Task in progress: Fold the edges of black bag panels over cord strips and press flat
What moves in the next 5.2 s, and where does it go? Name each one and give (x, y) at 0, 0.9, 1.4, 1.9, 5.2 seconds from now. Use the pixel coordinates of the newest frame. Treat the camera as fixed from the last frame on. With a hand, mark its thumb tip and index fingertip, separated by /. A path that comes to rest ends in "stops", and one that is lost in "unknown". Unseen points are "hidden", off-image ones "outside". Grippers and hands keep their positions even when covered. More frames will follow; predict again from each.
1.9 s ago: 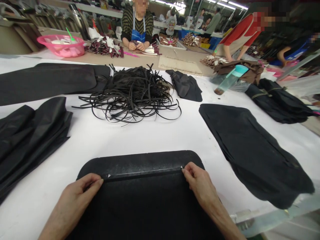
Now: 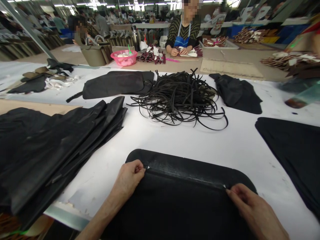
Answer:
left hand: (143, 169)/(142, 174) (169, 198)/(184, 192) (166, 198)/(180, 188) (134, 190)/(152, 180) (145, 174)/(145, 183)
right hand: (228, 191)/(237, 204) (203, 201)/(192, 184) (193, 196)/(182, 180) (197, 196)/(183, 179) (219, 201)/(229, 214)

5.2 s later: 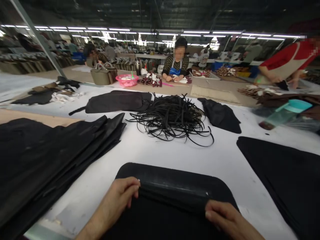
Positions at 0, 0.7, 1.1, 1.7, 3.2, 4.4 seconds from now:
thin black cord strip: (171, 200) (174, 182) stops
left hand: (138, 186)/(138, 196) (137, 175)/(135, 180) (138, 175)/(136, 180) (137, 175)/(138, 177) (139, 190)/(159, 180) (159, 193)/(175, 183)
right hand: (205, 214)/(215, 228) (211, 189)/(212, 198) (209, 186)/(212, 198) (209, 186)/(215, 197) (206, 194)/(198, 190) (186, 198)/(177, 183)

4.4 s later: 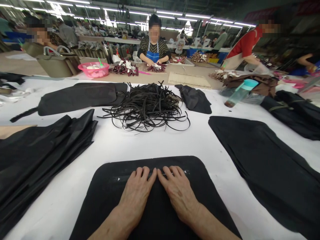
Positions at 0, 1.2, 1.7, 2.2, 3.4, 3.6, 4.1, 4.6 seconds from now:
black bag panel with slit: (156, 202) (156, 202) (156, 202) (153, 201) (154, 208) (154, 206) (151, 205) (146, 208)
left hand: (141, 184)/(156, 171) (94, 190)/(111, 179) (129, 185)/(142, 176) (140, 214)/(155, 196) (162, 183)/(167, 188) (164, 182)/(167, 185) (123, 184)/(128, 189) (119, 186)/(127, 187)
right hand: (167, 182)/(158, 170) (198, 174)/(187, 170) (169, 176)/(163, 179) (159, 165)/(157, 160) (176, 150)/(170, 147) (179, 164)/(172, 161) (178, 178)/(176, 185) (162, 182)/(158, 187)

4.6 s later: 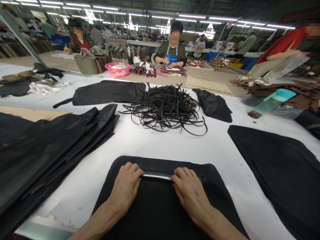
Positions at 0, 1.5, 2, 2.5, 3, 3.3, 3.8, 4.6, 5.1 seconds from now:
black bag panel with slit: (159, 203) (165, 206) (168, 209) (173, 207) (169, 207) (165, 205) (164, 206) (158, 202) (159, 201)
left hand: (137, 177)/(144, 179) (153, 192)/(161, 182) (157, 193)/(173, 183) (156, 191)/(176, 184) (148, 193)/(158, 182) (137, 193)/(146, 181) (120, 188)/(134, 179) (130, 171)/(139, 174) (136, 172)/(138, 176)
right hand: (177, 182)/(173, 186) (168, 191)/(163, 185) (191, 197)/(184, 189) (220, 201)/(208, 192) (219, 207)/(204, 190) (219, 206)/(204, 190) (220, 204)/(203, 188) (149, 174)/(146, 175) (148, 169)/(148, 174)

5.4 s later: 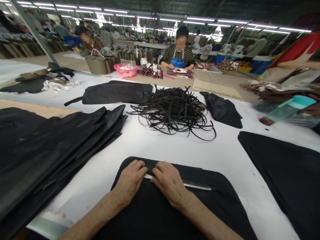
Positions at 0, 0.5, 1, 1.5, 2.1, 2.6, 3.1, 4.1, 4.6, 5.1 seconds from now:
black bag panel with slit: (170, 207) (168, 205) (170, 204) (171, 204) (173, 205) (173, 204) (173, 206) (182, 206) (182, 204) (181, 203)
left hand: (144, 172)/(147, 175) (145, 170)/(148, 174) (148, 169)/(148, 174) (146, 166)/(146, 172) (152, 176)/(167, 172) (147, 178)/(158, 173) (136, 175)/(148, 167) (169, 182)/(184, 176) (178, 187)/(186, 177) (185, 185)/(198, 178)
right hand: (153, 178)/(155, 178) (188, 180)/(184, 179) (190, 177)/(190, 183) (190, 175)/(190, 180) (194, 174)/(191, 179) (194, 175)/(192, 180) (191, 174)/(190, 179) (207, 183)/(206, 183) (212, 182)/(211, 184) (213, 183)/(211, 180)

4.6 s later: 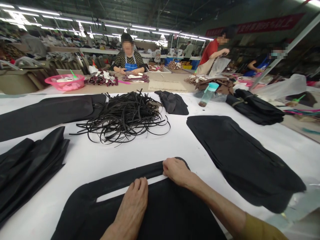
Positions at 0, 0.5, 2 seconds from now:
left hand: (138, 194)/(146, 179) (146, 187)/(158, 174) (148, 186)/(162, 174)

